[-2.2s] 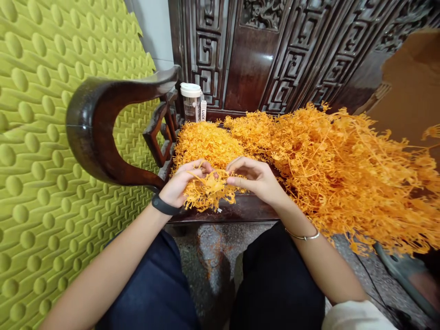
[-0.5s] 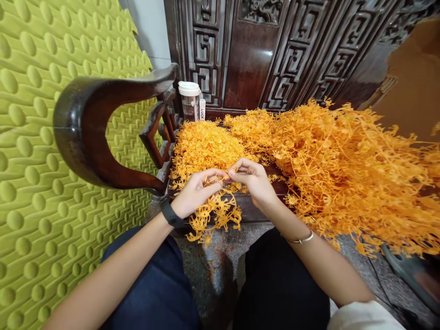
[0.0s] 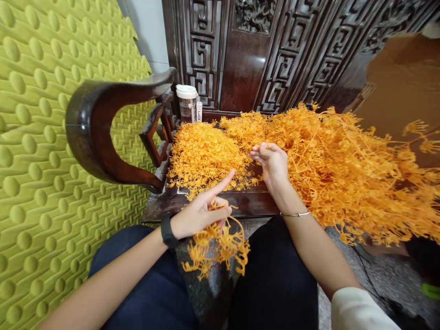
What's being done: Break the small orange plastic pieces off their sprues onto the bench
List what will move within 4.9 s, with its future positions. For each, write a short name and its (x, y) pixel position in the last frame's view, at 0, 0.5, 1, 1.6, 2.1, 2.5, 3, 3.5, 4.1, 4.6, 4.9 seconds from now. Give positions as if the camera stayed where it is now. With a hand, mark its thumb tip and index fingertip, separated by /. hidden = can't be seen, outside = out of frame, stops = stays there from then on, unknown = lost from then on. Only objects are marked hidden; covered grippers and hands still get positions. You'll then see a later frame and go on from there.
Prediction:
orange plastic sprue bunch: (218, 244) (214, 208) (209, 194) (204, 199) (207, 201) (206, 206) (209, 214) (203, 224) (206, 207) (205, 209) (198, 216)
left hand: (232, 207)/(231, 172) (226, 188)/(226, 185) (216, 176)/(212, 171) (217, 178)/(214, 178) (219, 179)/(218, 184) (220, 183)/(220, 187) (225, 193)/(230, 192) (229, 207)/(238, 203) (220, 186)/(223, 186) (222, 187)/(227, 183) (222, 196)/(231, 195)
right hand: (257, 146)/(259, 150) (243, 161)/(245, 157) (224, 178)/(223, 180) (216, 184)/(216, 183) (221, 175)/(221, 178) (216, 186)/(220, 181) (229, 190)/(226, 187) (241, 200)/(234, 196) (224, 186)/(221, 184) (229, 187)/(232, 187) (234, 198)/(236, 192)

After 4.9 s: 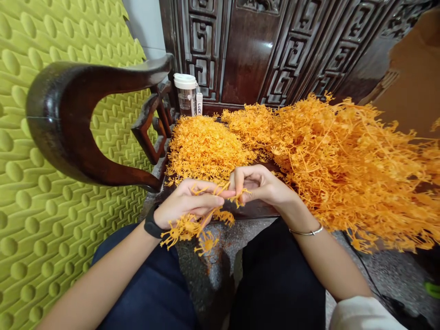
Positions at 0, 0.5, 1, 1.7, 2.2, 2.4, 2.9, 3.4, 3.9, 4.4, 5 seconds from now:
orange plastic sprue bunch: (197, 224) (195, 229) (194, 229) (193, 230) (202, 215) (200, 214) (204, 208) (212, 196) (216, 219) (207, 208) (208, 215)
small orange plastic piece: (240, 197) (243, 197) (241, 205) (265, 187) hidden hidden hidden hidden hidden hidden hidden
left hand: (224, 200)/(234, 199) (225, 204)/(236, 197) (224, 204)/(232, 207) (222, 208)/(231, 215) (216, 183)/(230, 182) (213, 179)/(230, 180) (213, 174)/(224, 187) (217, 177)/(212, 165) (231, 204)/(225, 187) (222, 186)/(222, 185) (228, 188)/(227, 191)
right hand: (238, 203)/(241, 196) (241, 203)/(242, 195) (242, 212)/(241, 204) (263, 188)/(263, 186) (250, 163)/(246, 159) (251, 167)/(251, 159) (239, 191)/(228, 175) (231, 181)/(234, 172) (225, 196)/(223, 188) (225, 185)/(220, 179) (228, 181)/(229, 179)

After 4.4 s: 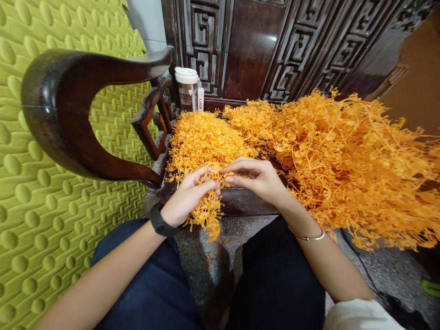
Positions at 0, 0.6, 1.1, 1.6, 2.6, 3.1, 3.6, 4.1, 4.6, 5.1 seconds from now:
orange plastic sprue bunch: (208, 204) (210, 211) (208, 216) (205, 224) (210, 212) (215, 213) (214, 216) (214, 215) (217, 215) (208, 210)
small orange plastic piece: hidden hidden hidden hidden hidden hidden hidden hidden (239, 177) (227, 179)
left hand: (224, 182)/(224, 181) (230, 184)/(229, 186) (229, 184)/(227, 189) (228, 190)/(234, 186) (225, 184)/(226, 158) (233, 192)/(236, 168) (231, 196)/(240, 188) (229, 195)/(241, 190) (228, 202)/(237, 206) (227, 188)/(223, 179)
right hand: (227, 181)/(222, 175) (230, 177)/(231, 175) (231, 176)/(230, 176) (240, 179)/(242, 176) (248, 159)/(244, 153) (236, 188)/(237, 180) (242, 187)/(239, 185) (239, 185)/(237, 177) (238, 166)/(243, 166) (232, 174)/(226, 177)

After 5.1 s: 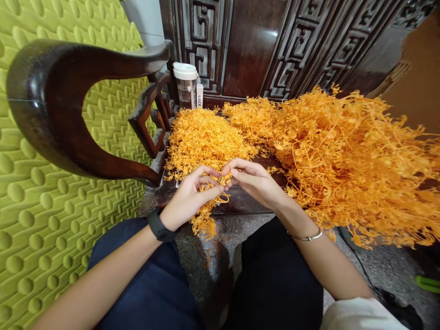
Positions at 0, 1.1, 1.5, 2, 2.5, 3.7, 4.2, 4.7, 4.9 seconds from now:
orange plastic sprue bunch: (208, 209) (208, 212) (211, 211) (209, 219) (206, 212) (217, 207) (218, 203) (210, 204) (209, 204)
small orange plastic piece: (227, 178) (230, 184) (234, 182) (235, 185) hidden hidden hidden hidden hidden
left hand: (226, 187)/(222, 178) (229, 191)/(230, 194) (230, 190)/(233, 191) (228, 191)/(231, 192) (214, 171)/(225, 176) (214, 170)/(219, 167) (228, 190)/(220, 176) (231, 193)/(226, 191) (231, 194)/(223, 191)
right hand: (231, 173)/(226, 175) (231, 193)/(224, 185) (234, 185)/(234, 184) (233, 188)/(229, 188) (253, 155)/(252, 147) (221, 192)/(213, 181) (232, 184)/(232, 177) (226, 187)/(229, 176) (222, 191)/(225, 179)

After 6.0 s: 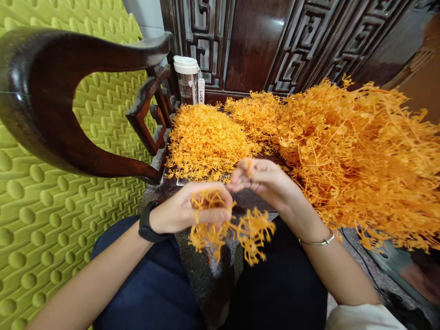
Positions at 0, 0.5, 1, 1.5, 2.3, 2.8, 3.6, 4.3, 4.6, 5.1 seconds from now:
orange plastic sprue bunch: (225, 227) (210, 218) (206, 210) (201, 200) (214, 215) (217, 210) (217, 210) (212, 211) (217, 214) (218, 234)
small orange plastic piece: (248, 167) (268, 144) hidden hidden hidden hidden hidden hidden hidden hidden
small orange plastic piece: hidden hidden hidden hidden hidden hidden hidden (225, 184) (233, 175) (278, 138)
left hand: (235, 220)/(232, 219) (233, 195)/(231, 194) (212, 172)/(211, 178) (199, 165)/(201, 168) (233, 199)/(229, 194) (222, 193)/(216, 185) (228, 186)/(215, 187) (230, 194)/(222, 199) (231, 191)/(230, 193) (242, 221)/(248, 194)
right hand: (245, 171)/(246, 175) (265, 146)/(267, 142) (266, 157)/(259, 152) (221, 207)/(214, 194) (226, 189)/(229, 183) (228, 183)/(232, 180) (230, 179)/(236, 178) (222, 195)/(223, 187) (228, 182)/(229, 184) (277, 140)/(276, 141)

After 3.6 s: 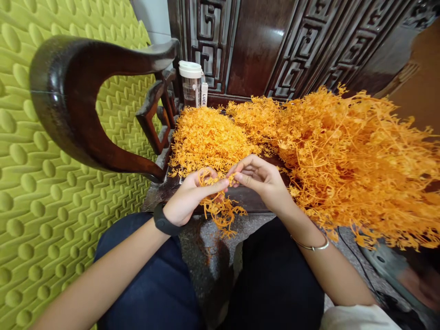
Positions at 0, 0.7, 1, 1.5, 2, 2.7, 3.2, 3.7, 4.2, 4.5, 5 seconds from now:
orange plastic sprue bunch: (221, 205) (216, 206) (220, 210) (221, 228) (224, 202) (217, 198) (221, 199) (219, 202) (220, 206) stops
small orange plastic piece: hidden (228, 181) (236, 173) (278, 140) hidden hidden hidden hidden hidden hidden hidden
left hand: (232, 183)/(219, 184) (234, 190)/(225, 196) (234, 188)/(233, 190) (244, 215)/(249, 192) (221, 168)/(229, 175) (219, 170)/(222, 174) (222, 170)/(224, 176) (226, 189)/(228, 190) (233, 186)/(220, 188) (233, 188)/(227, 185) (232, 190)/(231, 191)
right hand: (234, 176)/(239, 175) (226, 192)/(226, 184) (232, 179)/(232, 181) (278, 141)/(277, 142) (263, 157)/(258, 155) (227, 193)/(217, 174) (231, 188)/(239, 187) (233, 184)/(226, 175) (231, 182)/(223, 174) (229, 183)/(227, 184) (229, 186)/(232, 187)

